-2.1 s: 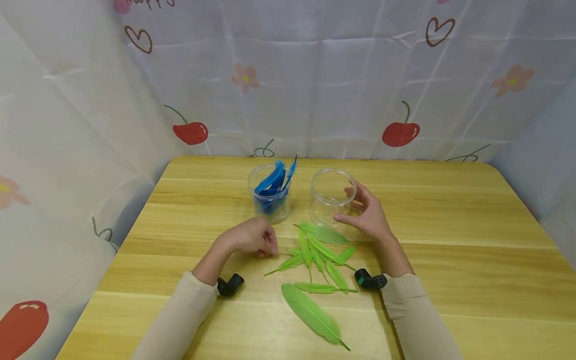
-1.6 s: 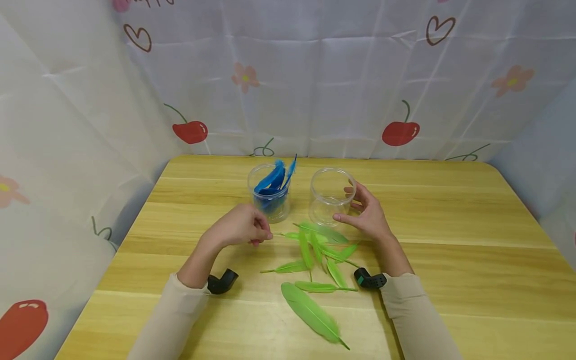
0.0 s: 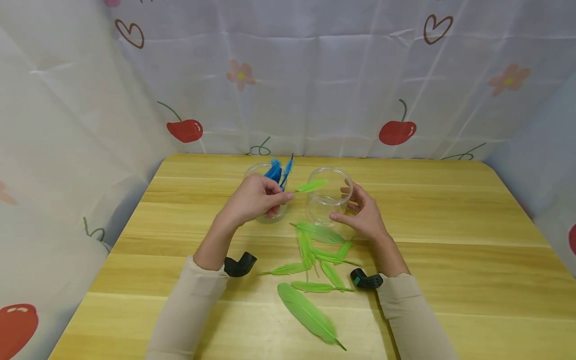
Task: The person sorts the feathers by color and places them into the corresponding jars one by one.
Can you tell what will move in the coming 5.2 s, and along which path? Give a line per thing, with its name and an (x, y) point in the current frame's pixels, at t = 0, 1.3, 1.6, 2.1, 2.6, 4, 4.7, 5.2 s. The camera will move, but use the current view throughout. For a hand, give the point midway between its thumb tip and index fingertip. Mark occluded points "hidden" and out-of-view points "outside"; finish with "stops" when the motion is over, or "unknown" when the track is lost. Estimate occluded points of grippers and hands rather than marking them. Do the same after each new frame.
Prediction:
small green feather: (311, 186) (323, 205) stops
small green feather: (287, 269) (287, 269) (287, 269) (288, 269) (287, 265) (296, 260) (314, 211) (324, 191)
left hand: (291, 203) (281, 246) (272, 265) (269, 274) (268, 273) (272, 264) (289, 220) (303, 199)

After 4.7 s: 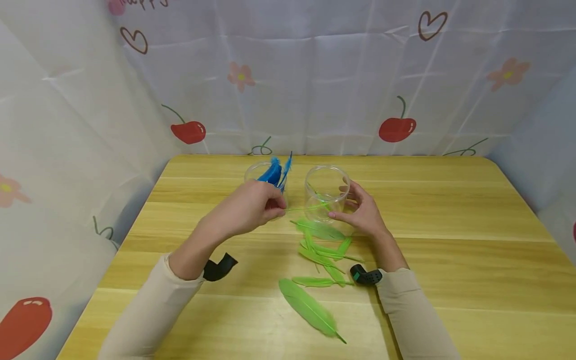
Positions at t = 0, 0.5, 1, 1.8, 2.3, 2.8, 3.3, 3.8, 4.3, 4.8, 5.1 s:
small green feather: (311, 207) (322, 188) (329, 187) (325, 206) stops
small green feather: (314, 257) (314, 257) (314, 257) (314, 257) (314, 257) (315, 256) (318, 257) (311, 248) (302, 213) (299, 191) (305, 186)
left hand: (287, 216) (302, 195) (315, 192) (312, 214) (297, 244) (302, 252) (305, 256) (297, 245) (286, 215) (288, 197) (291, 193)

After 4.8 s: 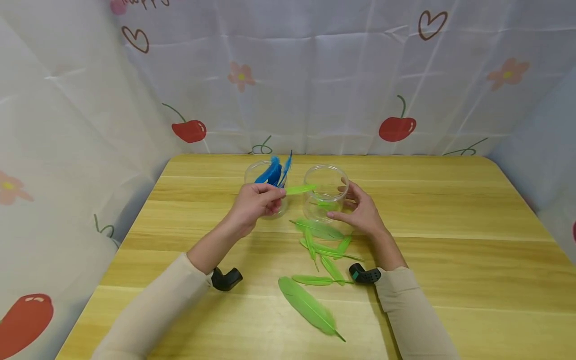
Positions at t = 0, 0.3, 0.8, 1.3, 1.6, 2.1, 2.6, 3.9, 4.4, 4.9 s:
small green feather: (300, 189) (306, 185) (313, 185) (325, 204) (325, 204) (325, 204) (325, 204) (325, 204) (325, 204) hidden
large broad green feather: (310, 307) (310, 307) (310, 307) (310, 307) (310, 307) (310, 307) (310, 307) (309, 304) (319, 268) (323, 223)
left hand: (288, 195) (292, 192) (298, 191) (306, 191) (304, 206) (301, 249) (305, 282) (303, 297) (312, 266) (318, 224)

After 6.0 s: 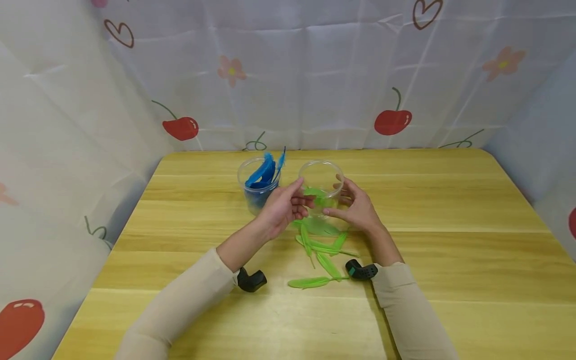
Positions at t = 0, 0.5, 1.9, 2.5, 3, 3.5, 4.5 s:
small green feather: (328, 266) (328, 266) (328, 266) (327, 265) (327, 253) (328, 228) (320, 179)
left hand: (307, 189) (307, 197) (310, 248) (307, 250) (304, 237) (299, 221) (293, 185)

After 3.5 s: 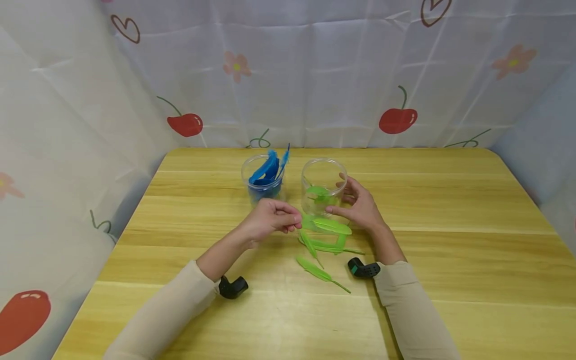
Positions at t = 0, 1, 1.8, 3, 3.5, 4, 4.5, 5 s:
small green feather: (331, 226) (324, 177) (318, 189) stops
left hand: (303, 219) (296, 183) (301, 182) (302, 236) (300, 253) (298, 266) stops

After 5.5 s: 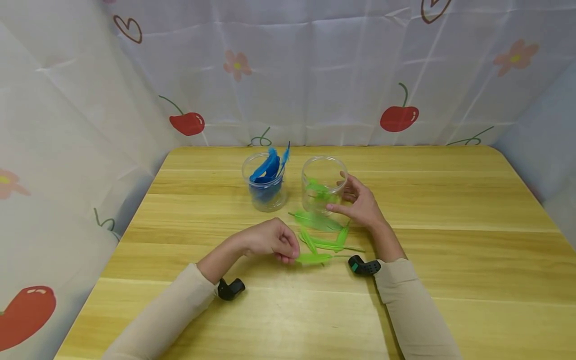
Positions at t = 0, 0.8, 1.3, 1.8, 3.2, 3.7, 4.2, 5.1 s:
small green feather: (315, 259) (317, 238) (316, 217) (311, 185) (318, 191) stops
left hand: (299, 256) (297, 238) (296, 222) (292, 194) (300, 182) (301, 197) (300, 223) (305, 228)

